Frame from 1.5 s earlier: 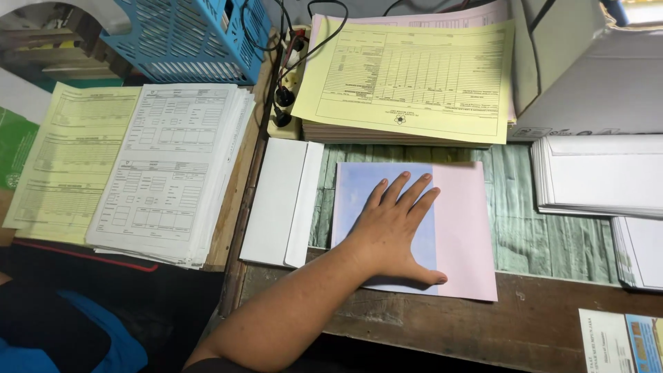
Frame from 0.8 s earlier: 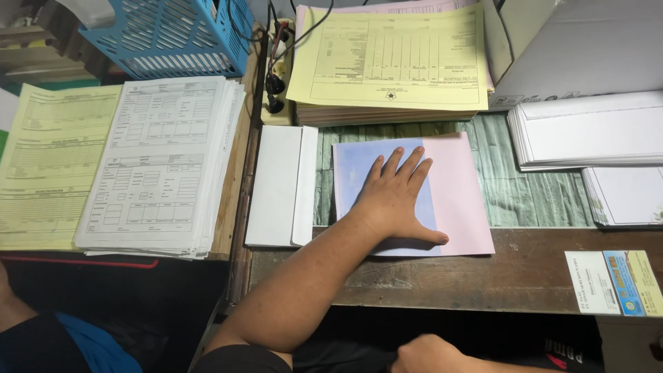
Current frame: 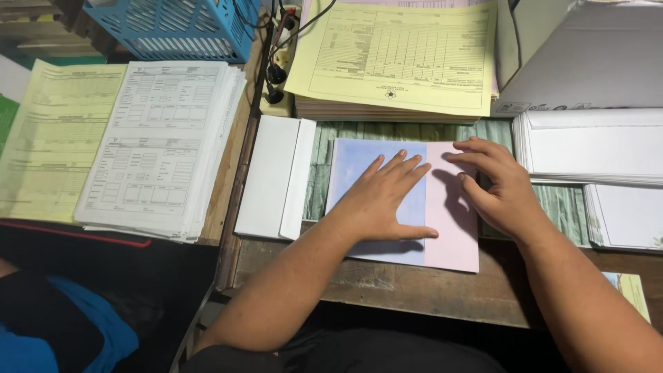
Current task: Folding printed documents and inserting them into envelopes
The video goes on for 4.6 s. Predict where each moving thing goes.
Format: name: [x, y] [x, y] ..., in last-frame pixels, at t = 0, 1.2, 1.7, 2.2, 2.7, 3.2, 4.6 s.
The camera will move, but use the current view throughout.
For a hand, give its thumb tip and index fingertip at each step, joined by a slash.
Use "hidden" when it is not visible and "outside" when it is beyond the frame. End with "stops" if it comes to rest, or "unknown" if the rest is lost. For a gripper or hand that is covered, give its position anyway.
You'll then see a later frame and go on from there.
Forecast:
left hand: [436, 236]/[432, 165] [410, 180]/[396, 171] [414, 189]/[404, 165] [411, 187]/[404, 158] [410, 197]/[407, 176] [426, 226]/[420, 185] [436, 266]/[456, 193]
right hand: [465, 176]/[450, 158] [459, 197]/[463, 157] [451, 203]/[457, 160] [452, 204]/[462, 158] [453, 203]/[462, 160] [472, 193]/[463, 170] [470, 184]/[479, 177]

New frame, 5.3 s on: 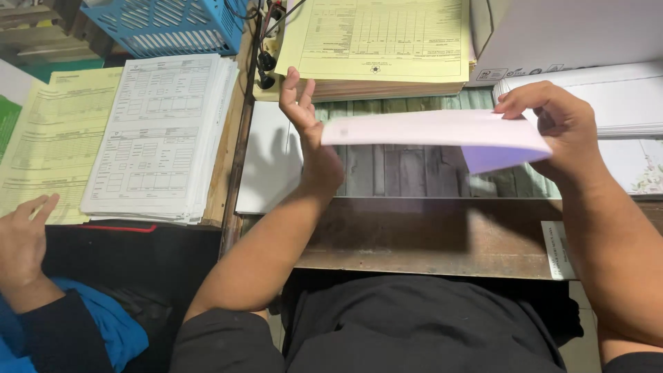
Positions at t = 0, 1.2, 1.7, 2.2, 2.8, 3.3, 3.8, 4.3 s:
pink and blue folded paper document: [435, 133] [412, 161] [406, 168] [402, 165] [401, 174] [396, 175] stops
left hand: [322, 134]/[299, 78] [427, 212]/[430, 156] [421, 212]/[422, 175] [394, 156]/[401, 142] [412, 182]/[408, 148] [406, 180]/[404, 152] [404, 181]/[401, 151] [408, 229]/[401, 147]
right hand: [499, 136]/[511, 117] [468, 162]/[455, 123] [446, 165]/[453, 133] [438, 161]/[435, 145] [438, 171]/[436, 140] [434, 187]/[431, 142] [430, 194]/[429, 144] [432, 201]/[430, 144]

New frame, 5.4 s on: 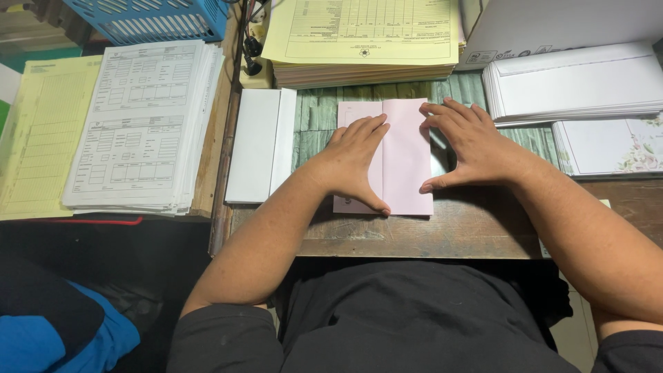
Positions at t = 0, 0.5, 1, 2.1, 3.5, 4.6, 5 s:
left hand: [395, 219]/[386, 127] [395, 215]/[385, 127] [395, 204]/[386, 124] [393, 208]/[399, 140] [394, 210]/[396, 137] stops
right hand: [420, 195]/[423, 126] [417, 192]/[427, 130] [416, 193]/[420, 128] [415, 194]/[424, 135] [418, 215]/[416, 132] [450, 297]/[428, 234] [415, 155]/[423, 112]

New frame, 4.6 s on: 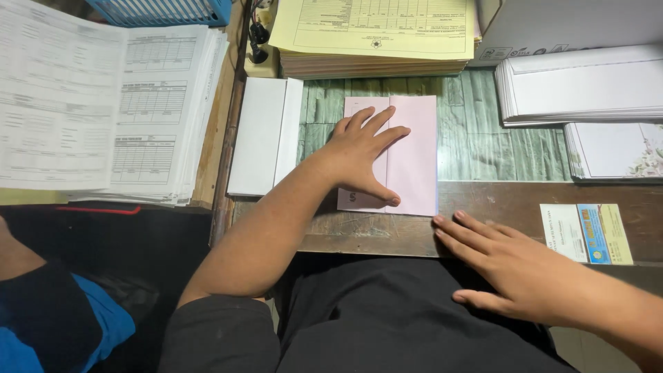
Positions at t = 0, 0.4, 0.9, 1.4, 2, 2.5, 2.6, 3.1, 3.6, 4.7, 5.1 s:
pink and blue folded paper document: [390, 154] [390, 152] [404, 137] [414, 131] [393, 141] [410, 143] [412, 144] [409, 143] stops
left hand: [397, 207]/[408, 130] [399, 205]/[409, 128] [411, 187]/[404, 85] [355, 82]/[358, 99] [372, 100]/[359, 102] [399, 144]/[407, 118] [405, 146]/[409, 114] [410, 141]/[410, 114] [420, 172]/[413, 114] [419, 179]/[412, 113] [420, 179]/[412, 113]
right hand: [457, 297]/[437, 232] [426, 151]/[434, 107] [431, 130]/[476, 52] [452, 145]/[446, 136] [430, 142]/[425, 125] [434, 143]/[430, 123] [432, 143]/[430, 117] [434, 160]/[440, 105] [434, 184]/[434, 104] stops

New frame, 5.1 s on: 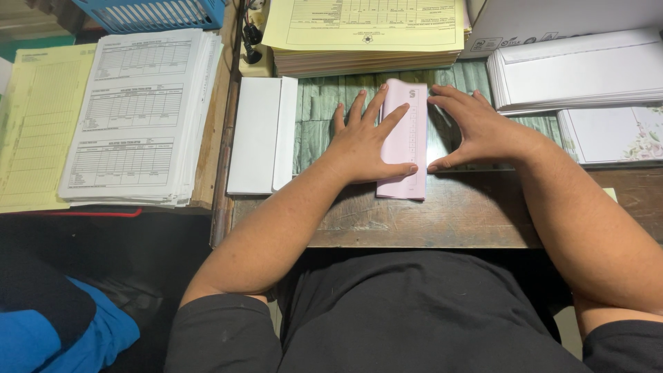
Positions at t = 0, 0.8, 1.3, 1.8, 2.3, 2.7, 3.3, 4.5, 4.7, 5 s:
left hand: [416, 172]/[405, 108] [416, 173]/[406, 111] [417, 174]/[405, 112] [415, 174]/[406, 112] [416, 174]/[404, 112] [416, 175]/[404, 112] [417, 170]/[397, 106] [407, 276]/[380, 197] [416, 224]/[382, 159] [422, 144]/[382, 98]
right hand: [429, 177]/[430, 100] [429, 160]/[428, 97] [433, 147]/[429, 98] [415, 173]/[420, 103] [416, 193]/[417, 104] [415, 197]/[415, 102] [411, 186]/[419, 105] stops

